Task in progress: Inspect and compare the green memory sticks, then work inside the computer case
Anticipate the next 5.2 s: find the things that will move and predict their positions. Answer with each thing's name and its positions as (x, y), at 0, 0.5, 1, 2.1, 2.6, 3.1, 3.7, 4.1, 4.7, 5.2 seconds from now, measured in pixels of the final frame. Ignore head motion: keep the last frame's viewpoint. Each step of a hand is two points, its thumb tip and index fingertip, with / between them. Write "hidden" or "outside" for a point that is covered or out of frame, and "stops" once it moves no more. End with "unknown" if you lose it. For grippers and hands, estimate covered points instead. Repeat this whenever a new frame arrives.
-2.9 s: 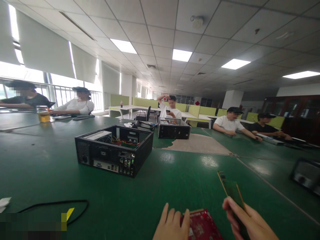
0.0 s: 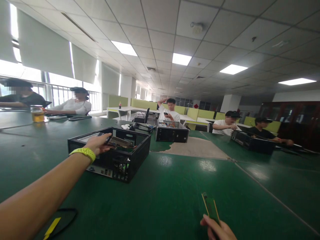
wide green memory stick: hidden (203, 220) (187, 228) (173, 228) (178, 228) (174, 225) (174, 231) (171, 226) (179, 234) outside
narrow green memory stick with black chips: hidden (198, 209) (199, 218) (197, 228) (195, 230) (198, 232) outside (197, 212) (205, 222) (200, 232)

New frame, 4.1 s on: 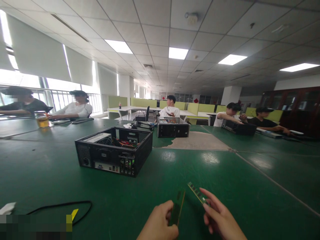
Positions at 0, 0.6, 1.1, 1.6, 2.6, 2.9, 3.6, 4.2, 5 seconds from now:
wide green memory stick: (177, 210) (184, 216) (184, 224) (186, 227) (188, 224) (186, 219) (181, 219) (186, 208) (186, 218)
narrow green memory stick with black chips: (200, 197) (207, 205) (203, 215) (204, 218) (206, 220) (206, 213) (199, 207) (190, 215) (189, 213)
left hand: (182, 230)/(183, 222) (174, 231)/(178, 224) (171, 229)/(177, 222) (171, 229)/(175, 227) (176, 221)/(179, 223) (173, 218)/(175, 219) (170, 223)/(170, 224) (179, 208)/(176, 213) (180, 207)/(179, 217)
right hand: (203, 203)/(201, 191) (199, 206)/(202, 212) (202, 226)/(201, 226) (208, 231)/(205, 231) (210, 233)/(210, 236) (206, 225)/(206, 228) (203, 211)/(201, 216) (200, 217)/(200, 219) (198, 217)/(197, 206)

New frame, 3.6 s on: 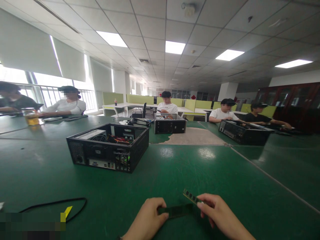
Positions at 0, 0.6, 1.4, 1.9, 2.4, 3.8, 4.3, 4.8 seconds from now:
wide green memory stick: (177, 211) (181, 201) (182, 210) (184, 211) (181, 214) (182, 216) (181, 222) (179, 222)
narrow green memory stick with black chips: (194, 199) (185, 207) (185, 206) (185, 204) (181, 212) (182, 212) (181, 214) (179, 216)
left hand: (166, 216)/(166, 217) (174, 201)/(172, 206) (175, 200)/(174, 210) (173, 201)/(173, 208) (168, 212)/(171, 213) (166, 220)/(170, 214) (165, 214)/(168, 214) (168, 224)/(169, 216)
right hand: (198, 203)/(196, 208) (195, 208)/(195, 211) (193, 209)/(192, 199) (196, 207)/(195, 208) (198, 219)/(196, 218) (200, 223)/(195, 217) (198, 217)/(195, 217) (199, 222)/(195, 216)

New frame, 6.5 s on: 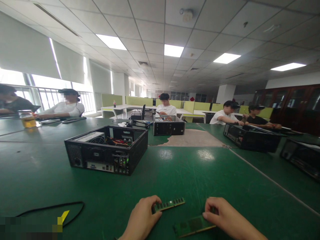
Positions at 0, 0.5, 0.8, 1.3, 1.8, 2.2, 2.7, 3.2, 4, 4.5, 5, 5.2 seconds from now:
wide green memory stick: (195, 226) (197, 220) (197, 220) (197, 220) (198, 209) (200, 203) (200, 207) (199, 213) (192, 225) (191, 201) (203, 191) (200, 198)
narrow green memory stick with black chips: (169, 205) (170, 210) (170, 209) (167, 203) (166, 202) (167, 205) (168, 205) (165, 203) (165, 206) (165, 200) (168, 190) (172, 197)
left hand: (159, 214)/(161, 208) (162, 210)/(161, 212) (163, 220)/(162, 218) (158, 213)/(160, 211) (153, 212)/(157, 214) (155, 216)/(157, 213) (153, 215)/(158, 214) (158, 209)/(160, 205) (158, 213)/(159, 211) (164, 198)/(161, 205) (160, 189)/(159, 196) (163, 193)/(162, 200)
right hand: (205, 215)/(209, 220) (209, 221)/(206, 213) (208, 221)/(206, 214) (213, 226)/(206, 215) (209, 208)/(205, 203) (209, 200)/(207, 197) (210, 207)/(207, 202) (210, 224)/(207, 215) (211, 239)/(207, 237) (202, 203)/(204, 210) (209, 188)/(212, 198) (205, 194)/(208, 204)

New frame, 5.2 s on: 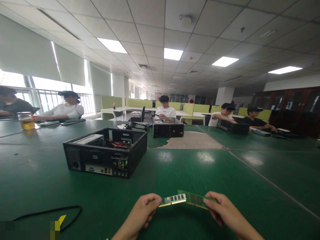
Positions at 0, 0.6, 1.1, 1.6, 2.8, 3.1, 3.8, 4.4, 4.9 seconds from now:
wide green memory stick: (199, 201) (194, 199) (199, 197) (193, 208) (192, 206) (203, 196) (205, 196) (206, 197) (207, 198)
narrow green memory stick with black chips: (170, 201) (165, 202) (167, 198) (179, 210) (172, 201) (170, 198) stops
left hand: (162, 196)/(161, 204) (164, 198)/(164, 205) (162, 195)/(162, 204) (171, 205)/(168, 212) (168, 200)/(169, 212) (165, 197)/(164, 208) (164, 196)/(162, 206) (164, 198)/(164, 205) (163, 196)/(164, 202)
right hand: (204, 197)/(207, 207) (204, 196)/(205, 205) (207, 193)/(208, 202) (202, 204)/(203, 212) (200, 199)/(201, 208) (209, 190)/(210, 198) (213, 190)/(214, 199) (215, 190)/(218, 199) (215, 190)/(219, 198)

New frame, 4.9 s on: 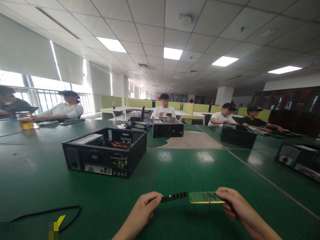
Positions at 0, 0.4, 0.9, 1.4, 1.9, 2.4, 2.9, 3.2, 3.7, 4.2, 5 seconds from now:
narrow green memory stick with black chips: (171, 198) (173, 200) (173, 201) (172, 201) (170, 202) (171, 203) (172, 205) (172, 204) (172, 205) (175, 207) (173, 209)
left hand: (163, 196)/(164, 202) (165, 197)/(165, 204) (164, 197)/(163, 205) (163, 198)/(160, 208) (161, 198)/(156, 204) (160, 198)/(155, 205) (162, 199)/(155, 205) (161, 198)/(154, 205) (162, 199)/(155, 206) (166, 204)/(164, 213) (166, 208)/(165, 217)
right hand: (215, 190)/(219, 198) (216, 191)/(219, 198) (216, 192)/(219, 200) (215, 192)/(217, 201) (218, 193)/(220, 201) (218, 196)/(218, 203) (220, 197)/(219, 203) (219, 197)/(218, 204) (220, 198)/(219, 205) (219, 193)/(222, 203) (212, 194)/(217, 203)

